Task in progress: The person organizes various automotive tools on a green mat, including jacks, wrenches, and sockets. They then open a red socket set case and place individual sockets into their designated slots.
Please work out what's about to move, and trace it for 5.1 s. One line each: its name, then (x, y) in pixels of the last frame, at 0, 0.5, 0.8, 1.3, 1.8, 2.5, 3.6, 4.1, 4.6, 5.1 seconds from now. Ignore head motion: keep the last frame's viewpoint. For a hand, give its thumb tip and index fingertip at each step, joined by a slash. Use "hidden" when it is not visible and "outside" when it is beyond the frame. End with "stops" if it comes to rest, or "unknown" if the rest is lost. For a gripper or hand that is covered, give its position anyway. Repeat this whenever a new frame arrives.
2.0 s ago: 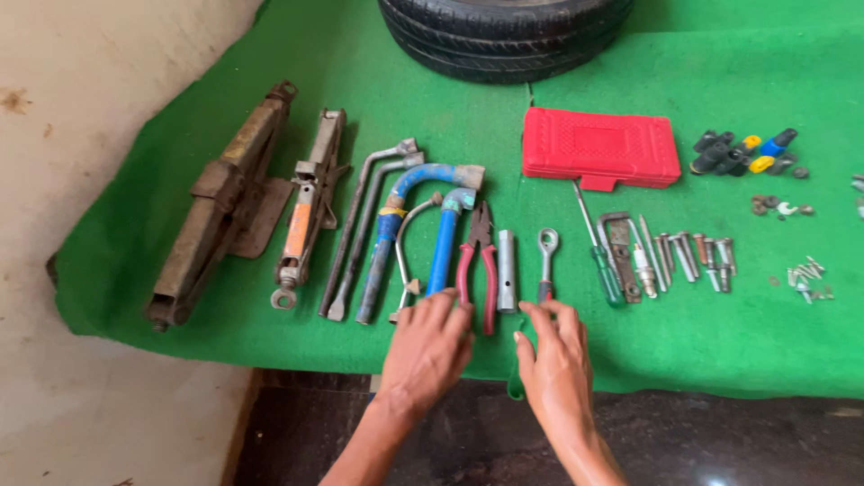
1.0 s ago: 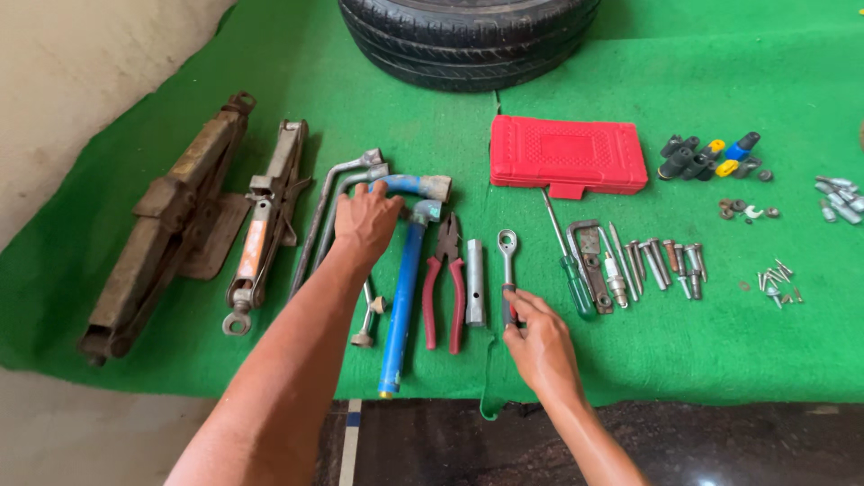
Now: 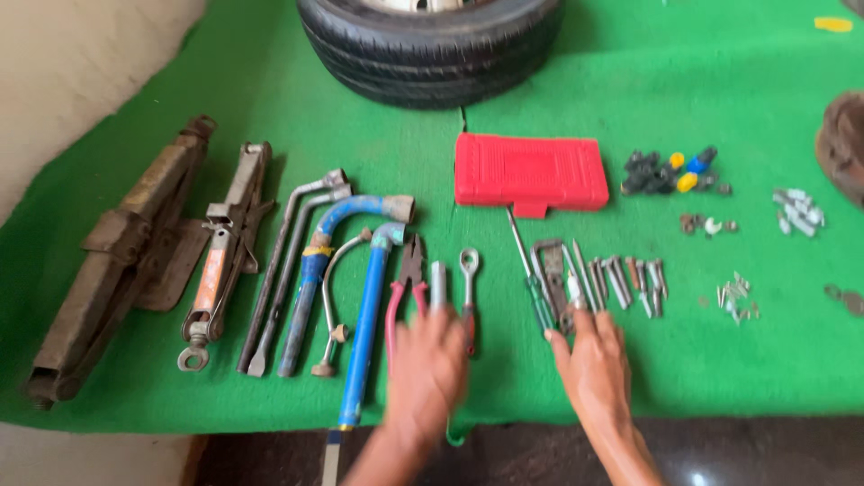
green-handled screwdriver: (532, 281) (529, 299) (510, 326) (507, 318) (484, 270) stops
left hand: (449, 345)/(455, 318) (512, 384)/(491, 338) (502, 374)/(496, 330) (550, 393)/(541, 349) (540, 370)/(531, 325) (440, 352)/(408, 317) (393, 347)/(398, 310) (439, 340)/(434, 301) (571, 341)/(559, 291) (558, 318)/(554, 282)
right hand: (552, 334)/(570, 310) (533, 357)/(549, 326) (509, 392)/(525, 353) (583, 331)/(591, 298) (572, 326)/(572, 289) (523, 358)/(514, 320) (466, 360)/(441, 333) (482, 341)/(450, 324) (574, 330)/(574, 290) (573, 328)/(571, 292)

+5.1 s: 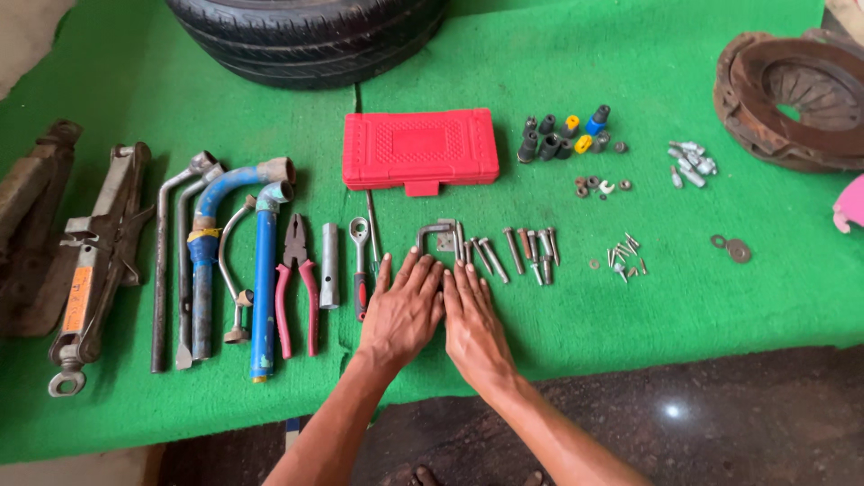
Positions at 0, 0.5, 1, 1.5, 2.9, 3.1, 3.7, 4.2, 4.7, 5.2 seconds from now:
red socket set case: (420, 149) (420, 149) (420, 149) (420, 149) (425, 149) (427, 152) (423, 148) (423, 109) (420, 92) (425, 108)
left hand: (440, 299)/(438, 263) (476, 299)/(462, 253) (483, 301)/(481, 253) (500, 267)/(489, 216) (458, 201)/(446, 144) (450, 199)/(444, 139) (445, 183)/(441, 153) (426, 137)/(428, 112) (441, 183)/(429, 147) (455, 187)/(438, 153)
right hand: (457, 307)/(454, 272) (499, 276)/(506, 246) (506, 282)/(517, 246) (601, 275)/(608, 243) (500, 203)/(484, 170) (496, 194)/(483, 167) (471, 191)/(464, 150) (451, 96)/(444, 74) (453, 70)/(441, 57) (456, 45)/(445, 34)

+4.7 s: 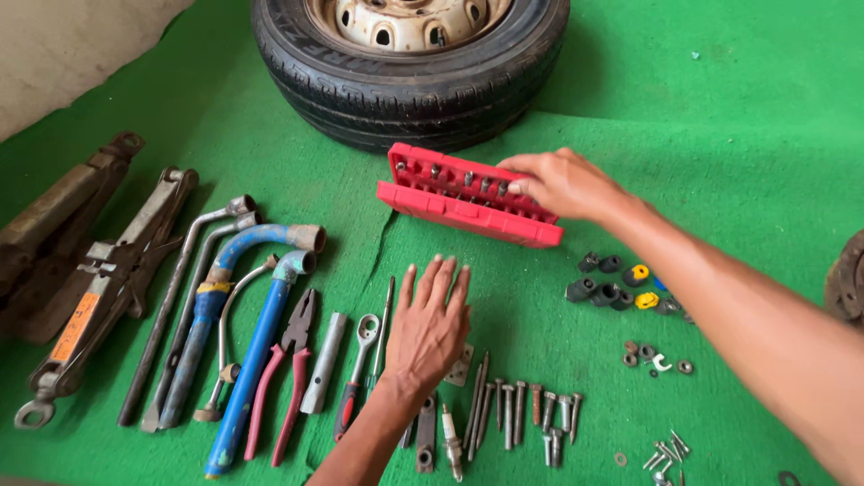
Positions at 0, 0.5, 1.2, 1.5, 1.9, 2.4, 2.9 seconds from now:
red socket set case: (470, 197) (471, 216) (468, 220) (465, 222) (461, 218) (462, 254) (466, 249)
left hand: (465, 310)/(462, 265) (480, 316)/(471, 272) (480, 328)/(472, 292) (481, 334)/(476, 300) (482, 325)/(477, 291) (464, 321)/(447, 283) (442, 236)/(426, 221)
right hand: (510, 189)/(501, 168) (522, 161)/(513, 145) (521, 150)/(529, 145) (539, 158)/(521, 137) (547, 183)/(520, 141) (484, 314)/(494, 270) (485, 307)/(488, 277)

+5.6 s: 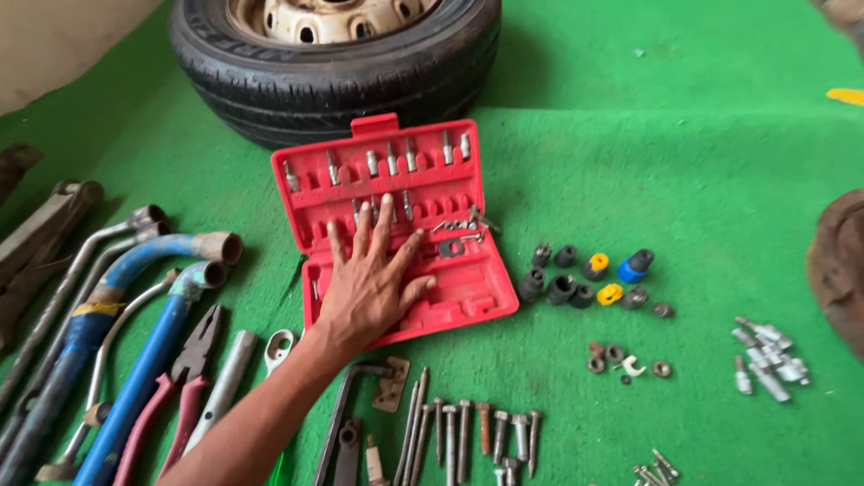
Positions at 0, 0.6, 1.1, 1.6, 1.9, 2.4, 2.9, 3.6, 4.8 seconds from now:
red socket set case: (394, 227) (408, 247) (409, 246) (413, 251) (419, 261) (409, 250) (416, 225) (408, 224) (407, 233)
chrome bit socket: hidden hidden hidden hidden hidden (784, 344) (780, 309) (394, 379) (407, 299)
left hand: (434, 280)/(419, 226) (448, 295)/(429, 242) (447, 293)/(423, 255) (449, 299)/(433, 254) (447, 291)/(427, 247) (431, 270)/(403, 207) (411, 261)/(387, 190) (413, 254)/(381, 205) (411, 261)/(383, 211)
right hand: (808, 368)/(803, 339) (489, 232)/(491, 209) (490, 299)/(461, 285) (605, 301)/(575, 280) (810, 324)/(791, 289) (778, 317)/(771, 298) (777, 285)/(764, 261) (432, 265)/(439, 245) (439, 214)/(442, 206)

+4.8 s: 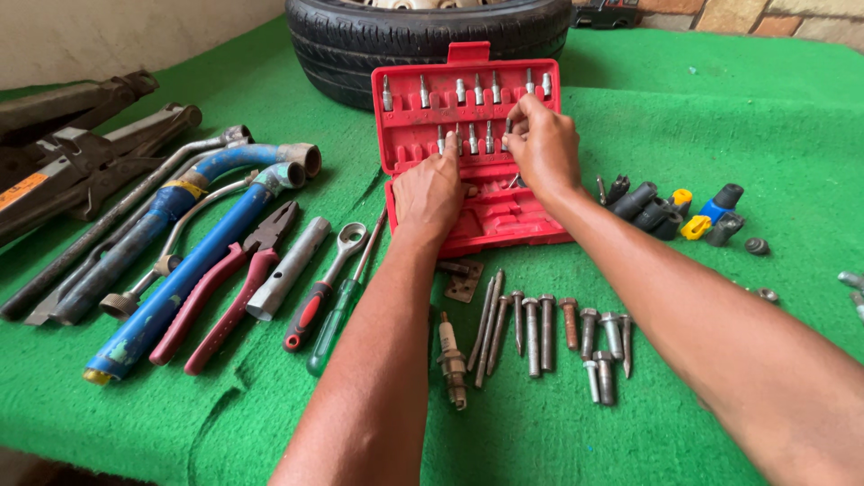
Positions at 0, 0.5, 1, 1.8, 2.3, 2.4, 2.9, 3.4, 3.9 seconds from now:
red socket set case: (473, 155) (475, 174) (474, 180) (488, 174) (496, 166) (499, 165) (497, 167) (507, 164) (525, 180)
chrome bit socket: (508, 139) (504, 146) (506, 150) (518, 155) (557, 142) (562, 144) (599, 155) stops
left hand: (473, 186)/(451, 132) (461, 173)/(459, 173) (483, 176)/(443, 164) (405, 147)/(394, 145) (405, 129)/(400, 135) (406, 132)/(405, 138) (406, 134)/(413, 135) (415, 122)/(419, 123) (432, 136)/(431, 126)
right hand: (508, 135)/(513, 124) (507, 138)/(504, 139) (512, 149)/(504, 149) (524, 157)/(529, 165) (539, 156)/(528, 150) (540, 164)/(536, 161) (692, 175)/(651, 159) outside outside

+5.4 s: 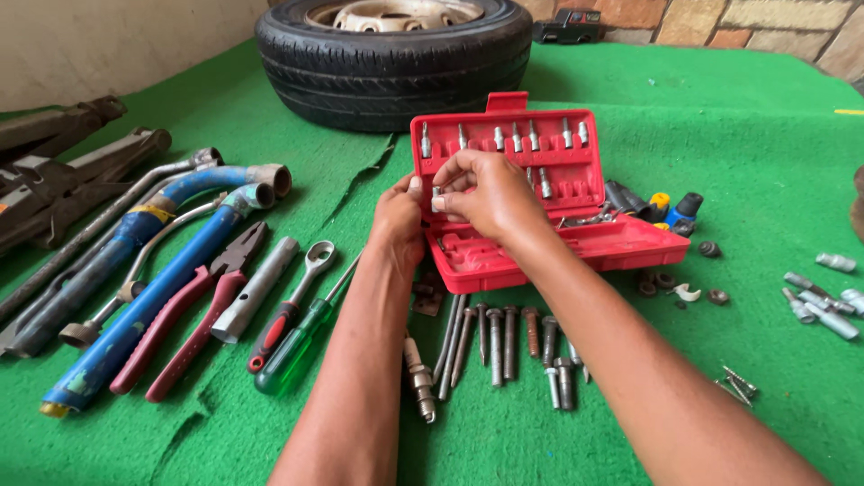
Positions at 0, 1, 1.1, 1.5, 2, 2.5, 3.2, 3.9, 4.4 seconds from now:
red socket set case: (533, 203) (532, 212) (533, 209) (530, 202) (507, 202) (502, 199) (509, 190) (499, 185) (507, 201)
small chrome socket: hidden hidden hidden hidden hidden hidden hidden (822, 287) (761, 253)
right hand: (437, 202)/(440, 187) (436, 196)/(437, 191) (437, 197)/(432, 194) (484, 173)/(478, 158) (829, 270)/(823, 253) (813, 268)/(818, 252) (825, 248)/(816, 234) (805, 310)/(800, 278) (757, 263)/(756, 237)

